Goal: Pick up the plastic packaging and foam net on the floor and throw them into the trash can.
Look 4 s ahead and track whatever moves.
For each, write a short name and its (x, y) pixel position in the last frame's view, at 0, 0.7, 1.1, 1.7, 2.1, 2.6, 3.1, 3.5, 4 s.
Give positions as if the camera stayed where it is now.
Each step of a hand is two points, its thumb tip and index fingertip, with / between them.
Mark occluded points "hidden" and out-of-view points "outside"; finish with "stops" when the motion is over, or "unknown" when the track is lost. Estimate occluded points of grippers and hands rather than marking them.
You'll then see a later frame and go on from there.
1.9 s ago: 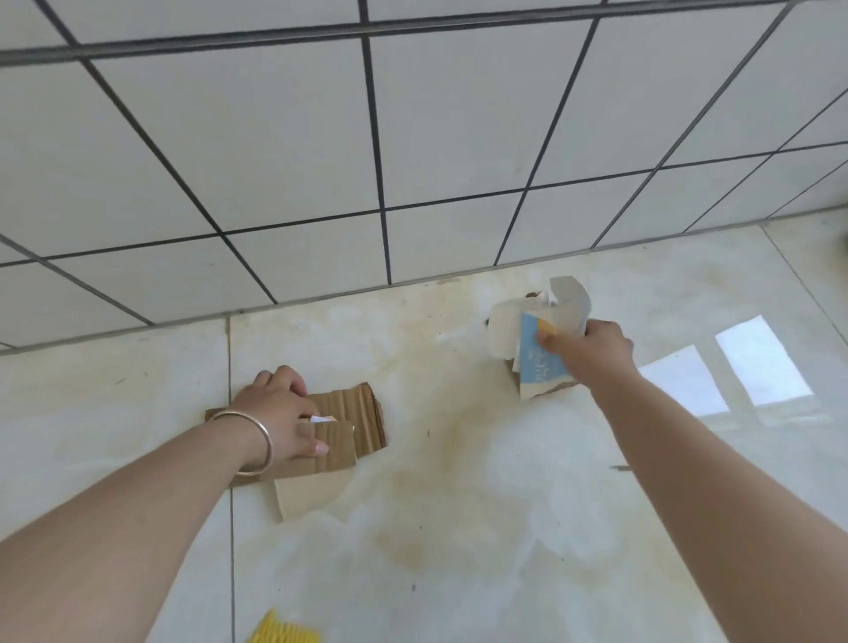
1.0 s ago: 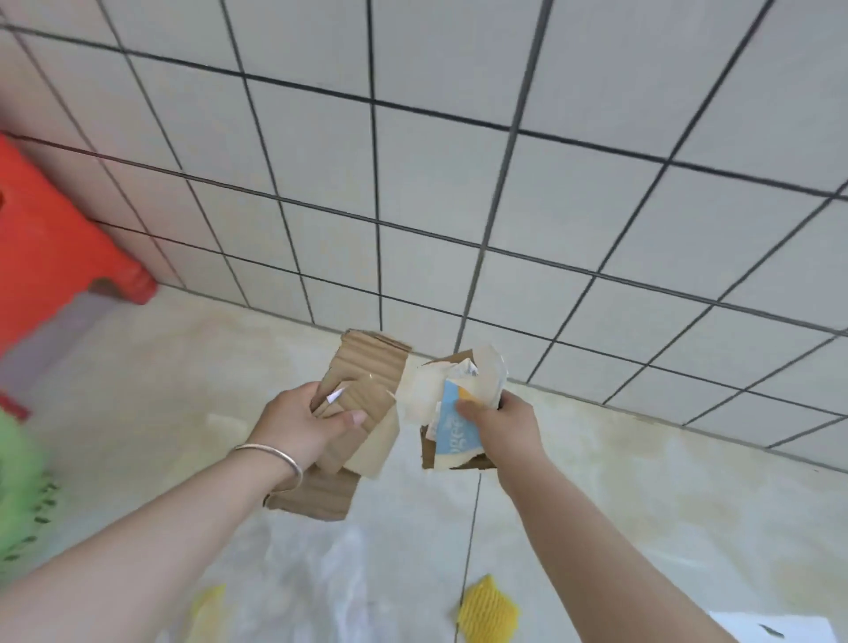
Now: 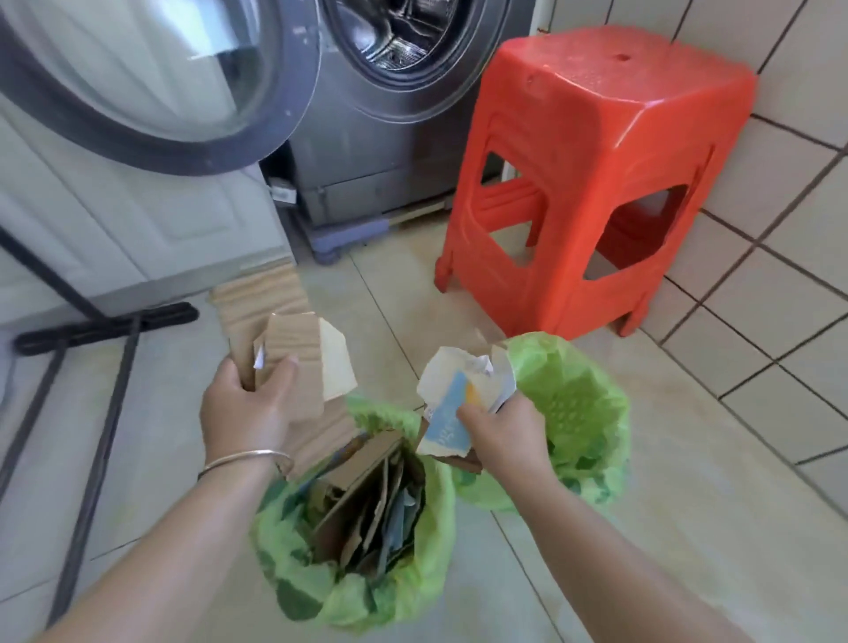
brown cardboard pieces: (294, 365) (264, 464) (302, 478) (327, 452) (328, 469) (323, 463) stops
blue and white carton scraps: (460, 402) (396, 458) (369, 483) (369, 473) (367, 490) (386, 479) stops
left hand: (295, 350)/(284, 353) (281, 481)/(255, 527) (303, 504)/(283, 487) (324, 473)/(317, 439) (312, 504)/(309, 501) (625, 501)/(652, 467) outside/(632, 642) outside/(663, 630) (647, 631)/(616, 571)
right hand: (465, 408)/(469, 405) (407, 489)/(415, 481) (398, 505)/(396, 485) (359, 484)/(366, 446) (345, 512)/(374, 447) (546, 582)/(557, 541) outside outside outside

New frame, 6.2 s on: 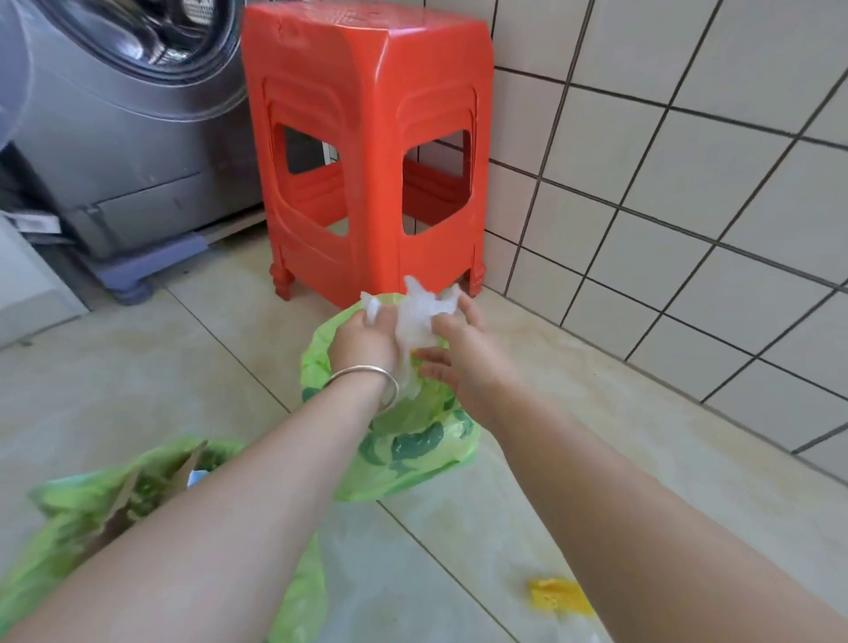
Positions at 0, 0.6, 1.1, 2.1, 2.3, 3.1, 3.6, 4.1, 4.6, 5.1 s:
yellow foam net: outside outside outside outside outside outside outside (480, 593) (342, 329) (338, 296)
yellow foam net: outside outside outside outside outside outside outside outside (373, 378) (387, 356)
clear plastic wrap: (417, 325) hidden hidden hidden hidden (389, 401) (389, 401) (389, 401) hidden hidden
clear plastic sheet: outside outside outside outside outside outside outside outside (432, 400) (439, 314)
left hand: (388, 303)/(399, 330) (406, 417)/(391, 417) (475, 352)/(469, 325) outside outside outside outside (513, 592)/(494, 634) (376, 304)/(353, 371) (360, 307)/(358, 309)
right hand: (422, 322)/(428, 288) (417, 401)/(414, 398) (559, 382)/(545, 369) outside outside outside outside outside (439, 350)/(426, 360) (431, 299)/(425, 297)

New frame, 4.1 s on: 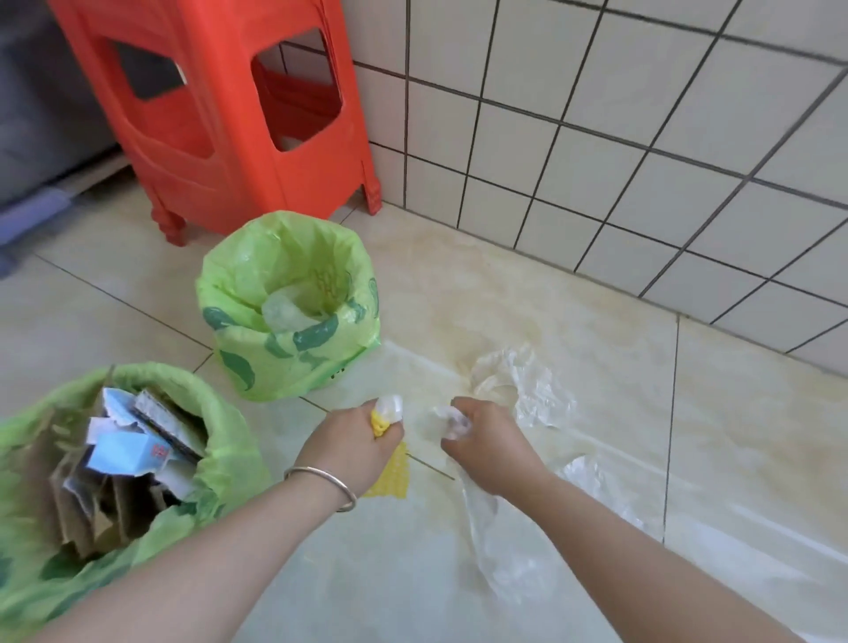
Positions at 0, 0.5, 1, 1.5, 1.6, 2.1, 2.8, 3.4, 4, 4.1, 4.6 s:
yellow foam net: (380, 423) (214, 238) (214, 217) hidden hidden hidden hidden hidden hidden hidden hidden
yellow foam net: (390, 473) (251, 273) (276, 264) (299, 321) (287, 341) hidden hidden hidden hidden hidden hidden
clear plastic sheet: (480, 491) (326, 296) (316, 218) (330, 285) (325, 274) (326, 279) (329, 287) stops
clear plastic packaging: (590, 488) (590, 488) (590, 488) (590, 488) (590, 488) (590, 488) (590, 488) (538, 523) (490, 455) (482, 448) (474, 408)
crumpled clear plastic piece: (523, 384) (523, 384) (523, 384) (523, 384) (523, 384) (523, 384) (523, 384) (523, 384) (523, 384) (512, 378) (492, 388)
left hand: (396, 409)/(381, 435) (237, 206)/(230, 270) (235, 221)/(237, 226) (291, 339)/(304, 312) (299, 332)/(307, 309) (330, 270)/(349, 243) (505, 524)/(488, 443) (517, 522)/(498, 482) (449, 451)/(455, 435) (444, 446)/(452, 427) (448, 419)/(456, 408)
right hand: (453, 437)/(464, 437) (306, 240)/(300, 253) (297, 199)/(290, 197) (318, 315)/(311, 315) (311, 310)/(303, 301) (474, 275)/(459, 273) (608, 517)/(614, 485) (570, 529)/(573, 506) (566, 416)/(569, 392) (546, 391)/(557, 358) (522, 406)/(512, 381)

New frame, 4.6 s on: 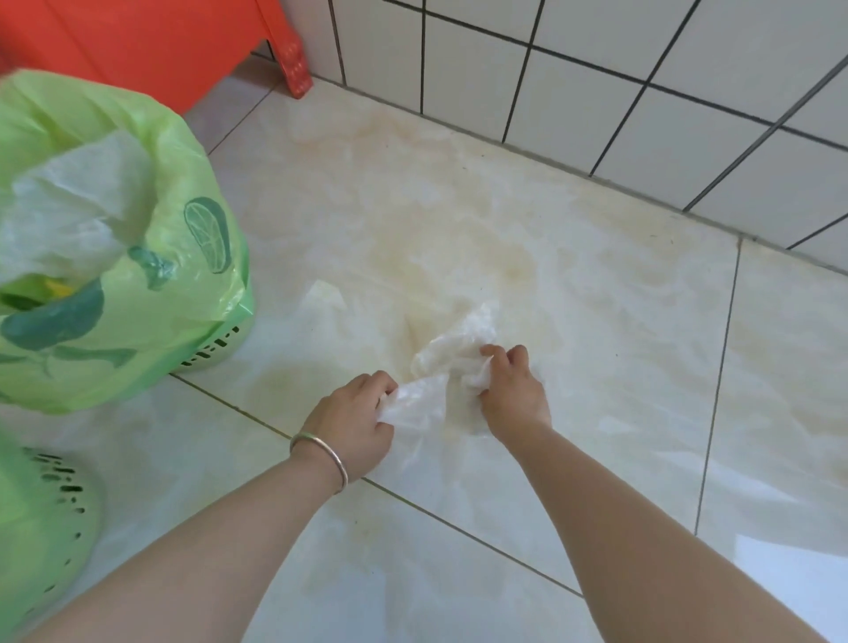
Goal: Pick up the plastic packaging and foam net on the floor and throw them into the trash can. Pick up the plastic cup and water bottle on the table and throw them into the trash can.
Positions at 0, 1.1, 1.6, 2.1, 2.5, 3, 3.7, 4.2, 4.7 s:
clear plastic packaging: (411, 404) outside outside outside outside outside outside hidden hidden
crumpled clear plastic piece: (461, 351) (2, 83) hidden hidden hidden hidden hidden hidden hidden
left hand: (378, 414)/(392, 396) outside unknown
right hand: (498, 384)/(485, 346) outside unknown

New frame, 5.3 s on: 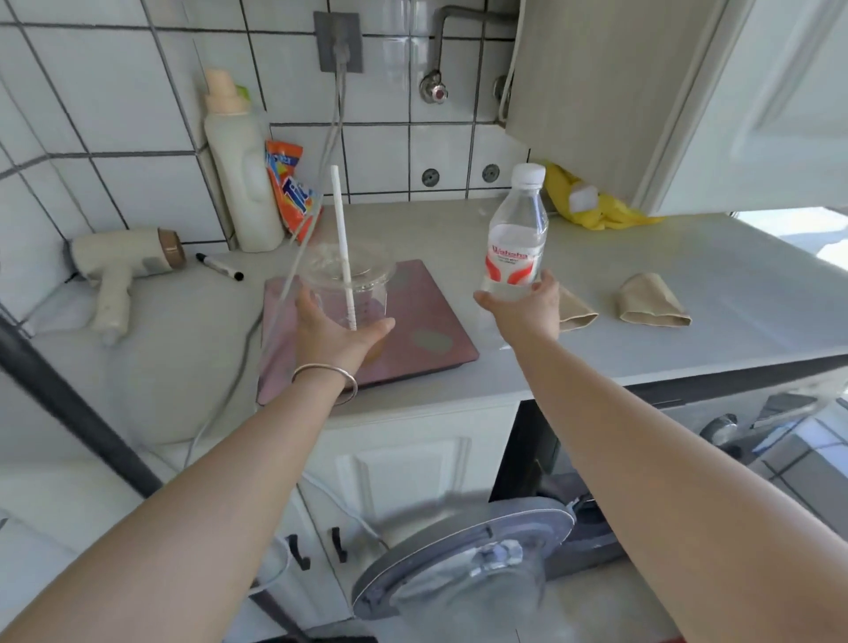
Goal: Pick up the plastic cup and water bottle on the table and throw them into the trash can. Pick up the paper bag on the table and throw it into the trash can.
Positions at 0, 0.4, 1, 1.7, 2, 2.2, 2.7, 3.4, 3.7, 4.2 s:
clear plastic cup with straw: (350, 294) (370, 279) outside outside outside outside outside outside stops
water bottle with red label: (514, 245) (530, 247) outside outside outside outside outside outside stops
left hand: (391, 316)/(311, 286) (413, 309)/(359, 285) outside outside outside outside outside outside outside outside
right hand: (472, 292)/(532, 275) (495, 299)/(550, 278) outside outside outside outside outside outside outside outside

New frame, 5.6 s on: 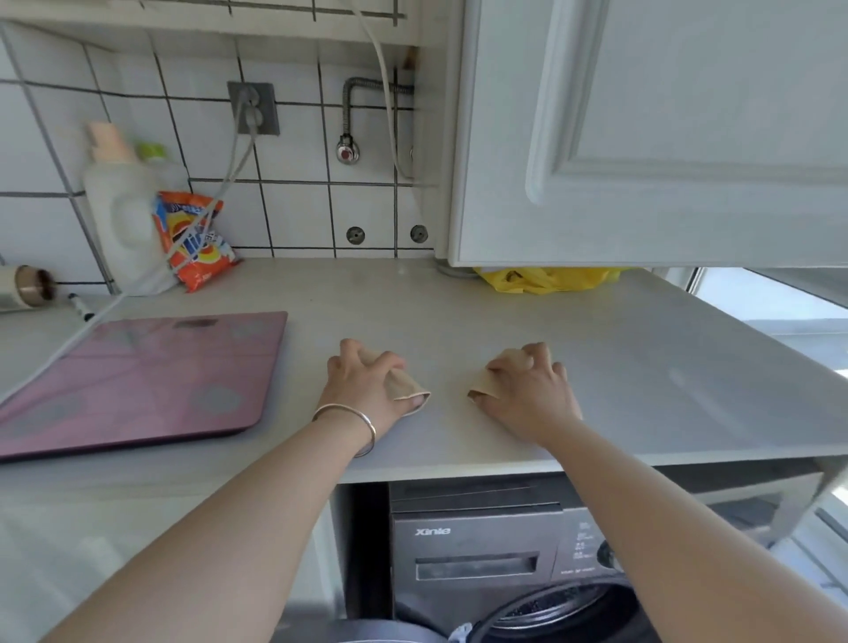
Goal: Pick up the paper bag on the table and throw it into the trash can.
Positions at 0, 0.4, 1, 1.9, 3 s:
small brown paper bag: (400, 386) (280, 556) hidden outside outside
small brown paper bag: (497, 378) (475, 542) hidden outside outside
left hand: (424, 394)/(406, 365) (317, 576)/(296, 499) unknown
right hand: (470, 387)/(488, 362) (445, 560)/(471, 514) unknown

